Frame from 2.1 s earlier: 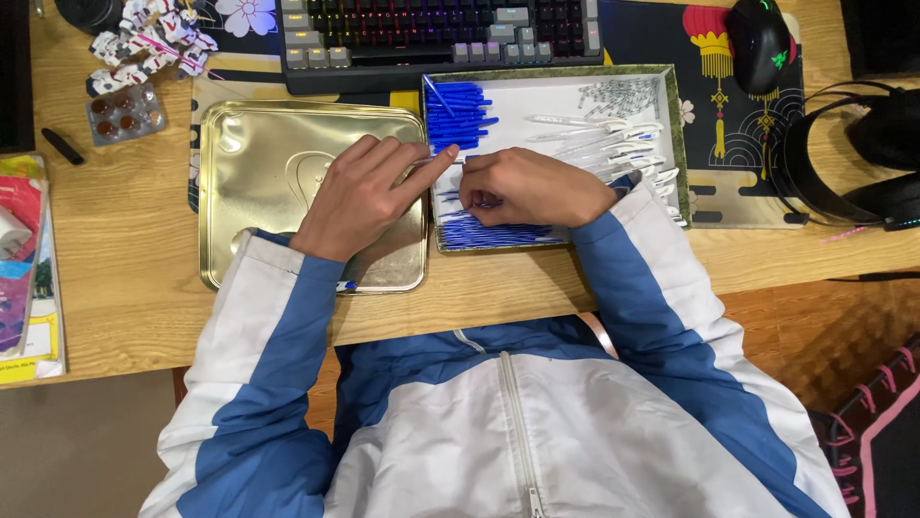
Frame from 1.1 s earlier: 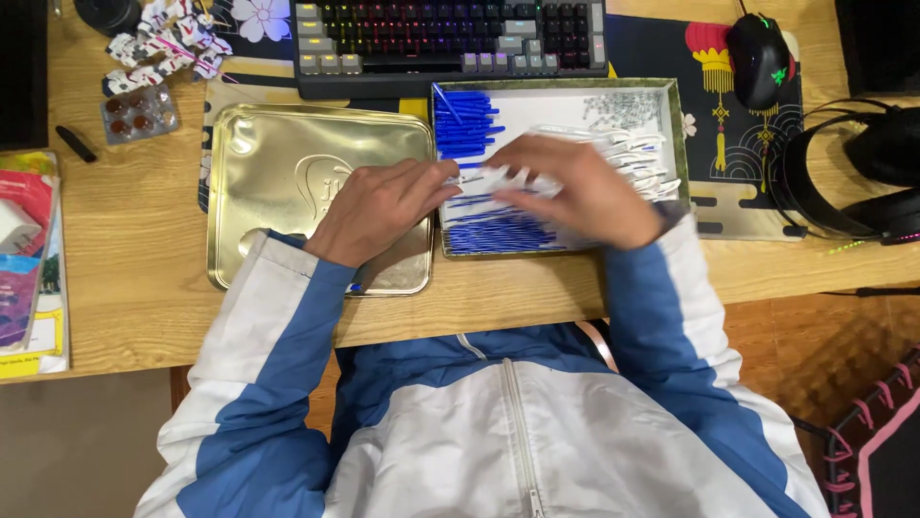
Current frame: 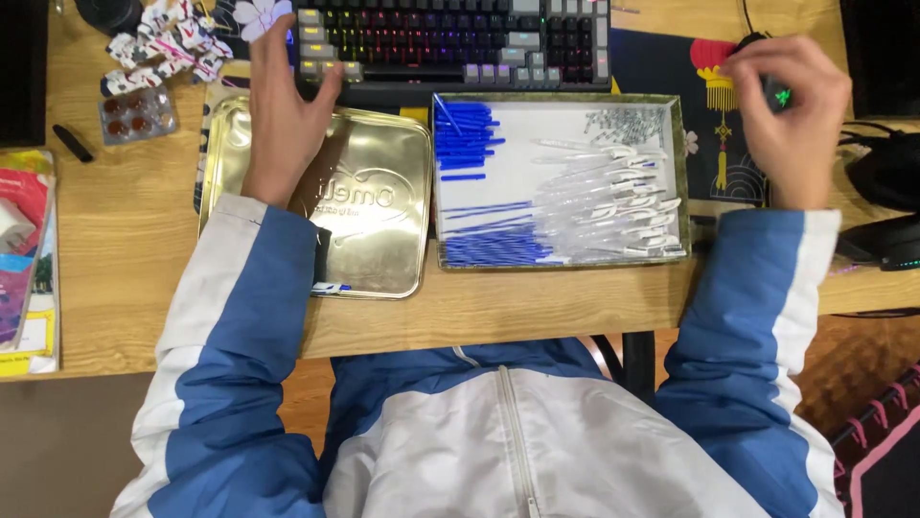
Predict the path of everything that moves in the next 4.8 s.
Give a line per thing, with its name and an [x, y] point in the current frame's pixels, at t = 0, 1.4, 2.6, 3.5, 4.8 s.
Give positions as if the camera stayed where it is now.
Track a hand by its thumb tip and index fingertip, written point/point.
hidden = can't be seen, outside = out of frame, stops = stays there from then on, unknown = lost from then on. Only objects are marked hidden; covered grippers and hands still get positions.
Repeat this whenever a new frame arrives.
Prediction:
left hand: [337, 64]/[295, 15] [344, 65]/[310, 22] [345, 63]/[298, 12] [314, 58]/[301, 16] [382, 122]/[390, 73]
right hand: [741, 59]/[723, 69] [720, 85]/[730, 57] [734, 86]/[739, 58] [645, 165]/[639, 148] [529, 117]/[523, 81]

